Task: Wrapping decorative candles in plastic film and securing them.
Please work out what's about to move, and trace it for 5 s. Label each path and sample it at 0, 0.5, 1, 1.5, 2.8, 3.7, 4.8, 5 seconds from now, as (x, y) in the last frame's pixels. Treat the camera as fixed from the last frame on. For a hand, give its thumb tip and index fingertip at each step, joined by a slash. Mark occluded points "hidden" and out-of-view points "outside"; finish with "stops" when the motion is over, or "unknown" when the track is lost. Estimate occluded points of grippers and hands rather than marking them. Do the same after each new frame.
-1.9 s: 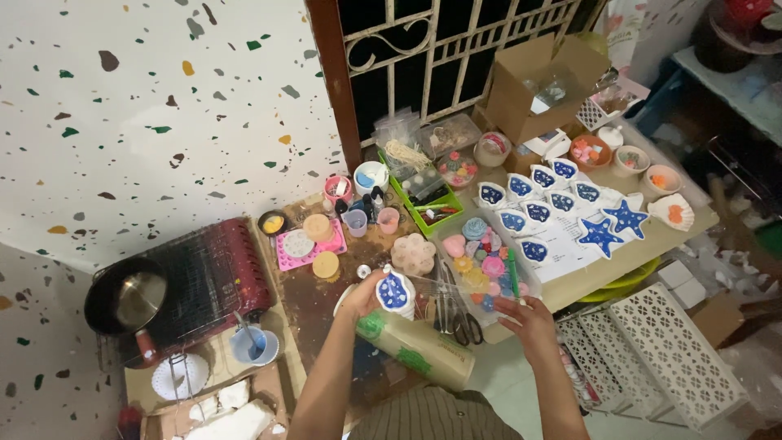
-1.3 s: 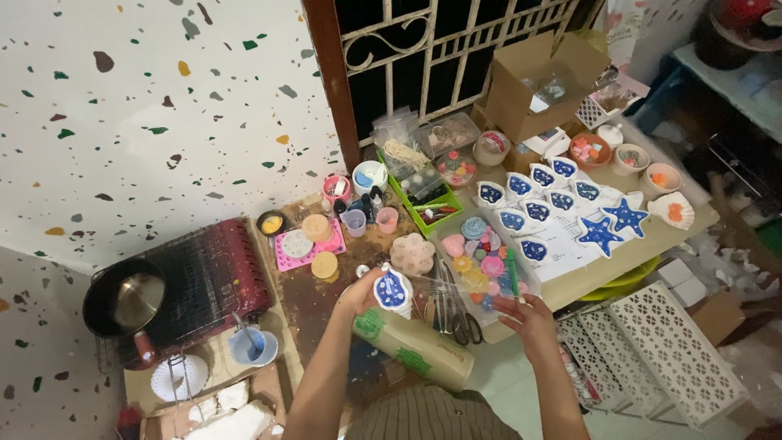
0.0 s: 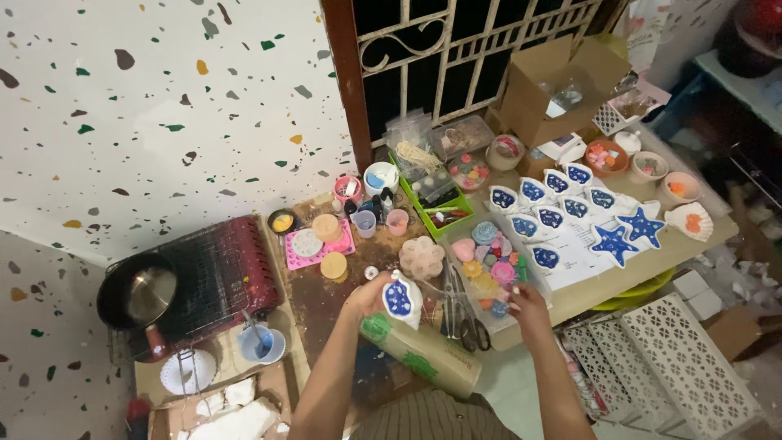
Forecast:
black-handled scissors: (470, 320) (470, 320) (470, 320) (470, 320) (470, 320) (470, 320) (486, 329) (467, 347)
left hand: (394, 276)/(405, 279) (398, 283)/(408, 289) (408, 283)/(420, 296) (409, 283)/(421, 298) (402, 275)/(412, 286) (401, 274)/(407, 282) (403, 263)/(415, 273) (405, 260)/(418, 271)
right hand: (513, 292)/(510, 287) (458, 293)/(457, 282) (437, 292)/(434, 288) (432, 300)/(427, 294) (431, 290)/(428, 290) (418, 299)/(413, 298) (501, 354)/(516, 345) (492, 374)/(498, 341)

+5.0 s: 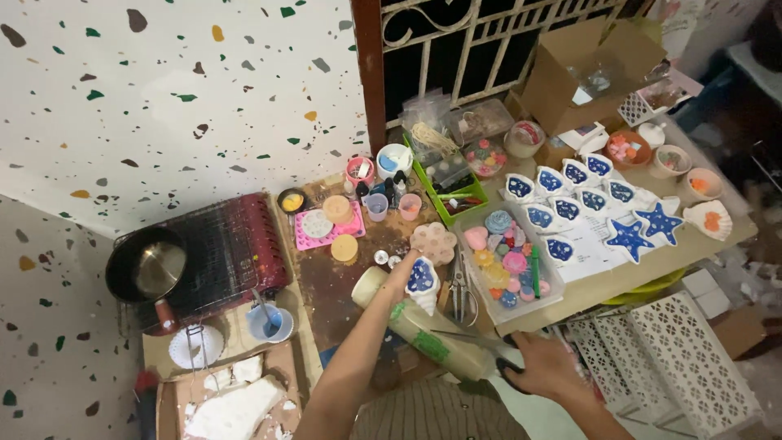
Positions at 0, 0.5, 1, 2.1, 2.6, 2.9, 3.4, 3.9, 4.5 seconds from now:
blue and white conch shell candle: (422, 281) (424, 280) (417, 271) (422, 237) (443, 234) (449, 237) (460, 279) (453, 298) (440, 283)
black-handled scissors: (491, 347) (480, 343) (455, 341) (502, 306) (540, 311) stops
left hand: (418, 249)/(431, 261) (419, 249)/(429, 262) (409, 243)/(421, 254) (394, 223)/(419, 213) (418, 219)/(444, 212) (417, 221)/(451, 216) (424, 233)/(460, 240) (421, 248)/(458, 265) (407, 242)/(451, 248)
right hand: (505, 369)/(512, 336) (496, 365)/(501, 342) (466, 360)/(476, 342) (506, 317)/(519, 306) (482, 289)/(485, 276) (468, 291)/(473, 290) (499, 287)/(507, 284) (512, 297)/(515, 289) (505, 302)/(509, 296)

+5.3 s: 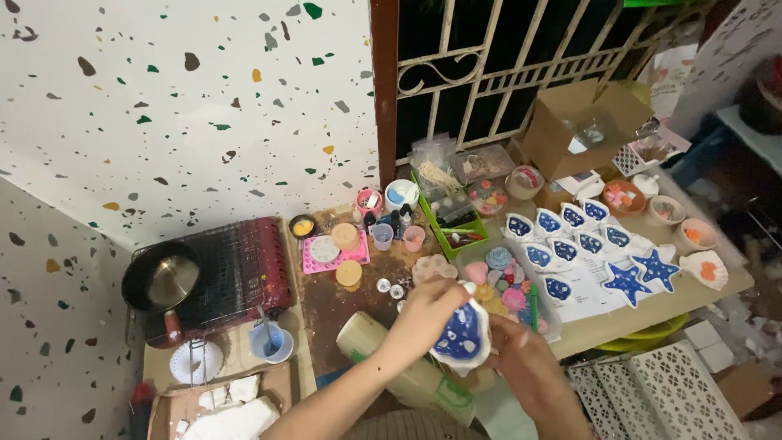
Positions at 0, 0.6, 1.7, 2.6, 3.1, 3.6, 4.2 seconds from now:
blue and white conch shell candle: (461, 334) (471, 325) (428, 313) (448, 349) (446, 358) (450, 333) (459, 303)
left hand: (464, 289)/(466, 300) (417, 296)/(460, 293) (433, 307)/(424, 282) (437, 340)/(442, 310) (444, 358)/(452, 315) (433, 299)/(443, 298) (425, 283)/(451, 279)
right hand: (506, 330)/(477, 321) (471, 361)/(503, 307) (469, 344)/(470, 331) (500, 308)/(501, 308) (458, 328)/(462, 325) (507, 310)/(512, 289) (516, 282)/(469, 263)

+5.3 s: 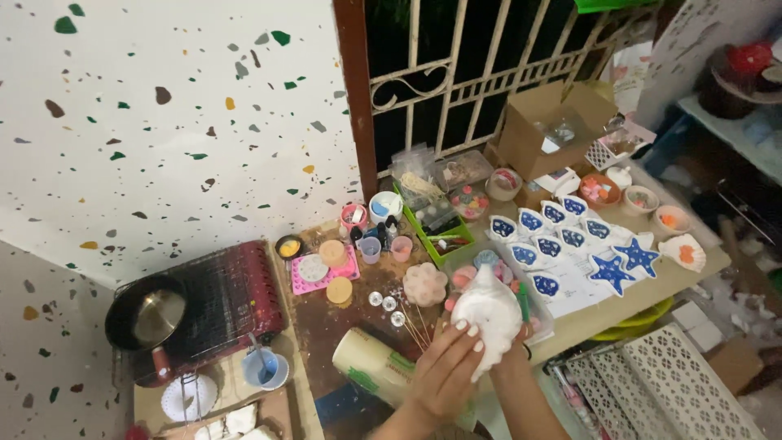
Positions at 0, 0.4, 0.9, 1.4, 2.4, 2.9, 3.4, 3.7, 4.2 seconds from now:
blue and white conch shell candle: (487, 318) (492, 317) (487, 317) (523, 296) (674, 366) (685, 350) (695, 388) stops
roll of plastic film: (389, 373) (389, 373) (389, 373) (389, 373) (389, 373) (389, 373) (389, 373) (389, 373) (408, 429)
left hand: (473, 357)/(473, 336) (481, 366)/(485, 345) (474, 360)/(476, 353) (497, 351)/(490, 302) unknown
right hand: (480, 310)/(475, 267) (480, 310)/(471, 266) (489, 319)/(470, 265) (514, 333)/(519, 274) (642, 372)/(679, 384) (651, 358)/(695, 364) (610, 347)/(607, 343) (597, 324)/(565, 312) outside

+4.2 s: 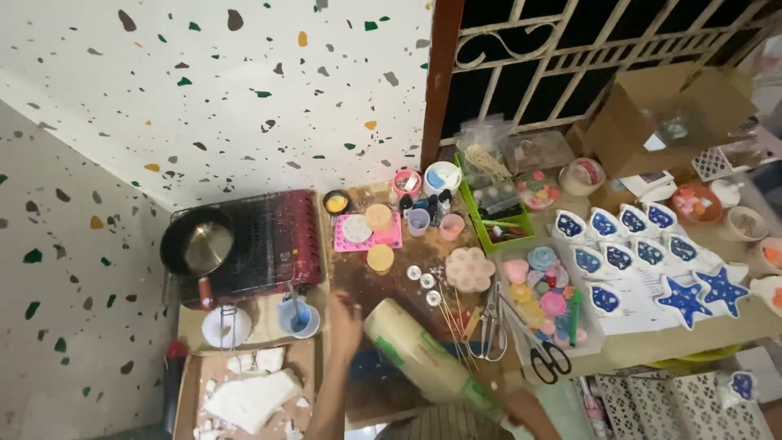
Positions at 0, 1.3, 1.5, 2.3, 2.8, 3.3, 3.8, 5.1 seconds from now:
roll of plastic film: (434, 364) (396, 346) (395, 343) (406, 334) (405, 340) (412, 330) (396, 351) (406, 329)
left hand: (347, 298)/(340, 289) (355, 278)/(352, 273) (349, 302)/(348, 285) (374, 314)/(379, 296) (365, 294)/(366, 289) (348, 310)/(349, 309) (354, 300)/(353, 299) (357, 268)/(362, 264)
right hand: (494, 386)/(505, 398) (418, 359)/(428, 341) (427, 346)/(429, 342) (448, 338)/(446, 331) (449, 342)/(448, 338) (443, 365)/(443, 363) (455, 350)/(452, 343) (535, 278)/(536, 267)

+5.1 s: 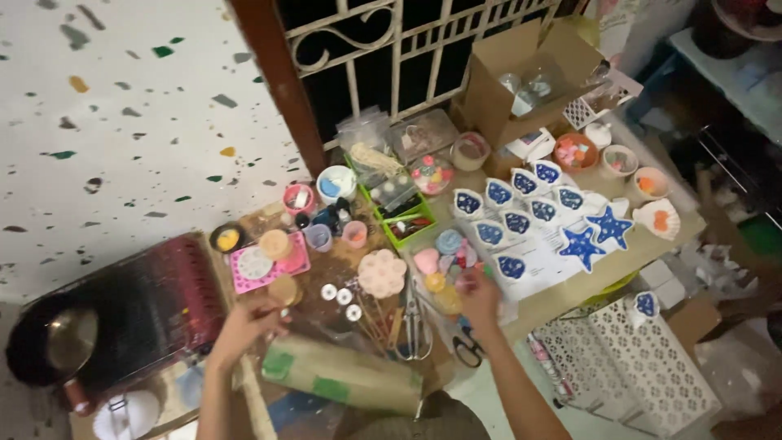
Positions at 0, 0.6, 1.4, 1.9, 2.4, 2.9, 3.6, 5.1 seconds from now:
blue and white conch shell candle: (511, 266) (514, 264) (323, 304) (328, 332) (333, 335) (330, 332) (340, 301) (316, 328)
left hand: (276, 318)/(283, 312) (268, 332)/(272, 326) (297, 323)/(298, 321) (305, 286)/(306, 283) (316, 263)/(317, 264) (305, 299)/(306, 297) (298, 301)/(299, 298) (304, 272)/(305, 272)
right hand: (469, 288)/(469, 276) (496, 278)/(515, 250) (334, 293)/(319, 300) (345, 322)/(329, 306) (355, 323)/(340, 318) (349, 325)/(336, 310) (352, 305)/(343, 287) (339, 324)/(327, 301)

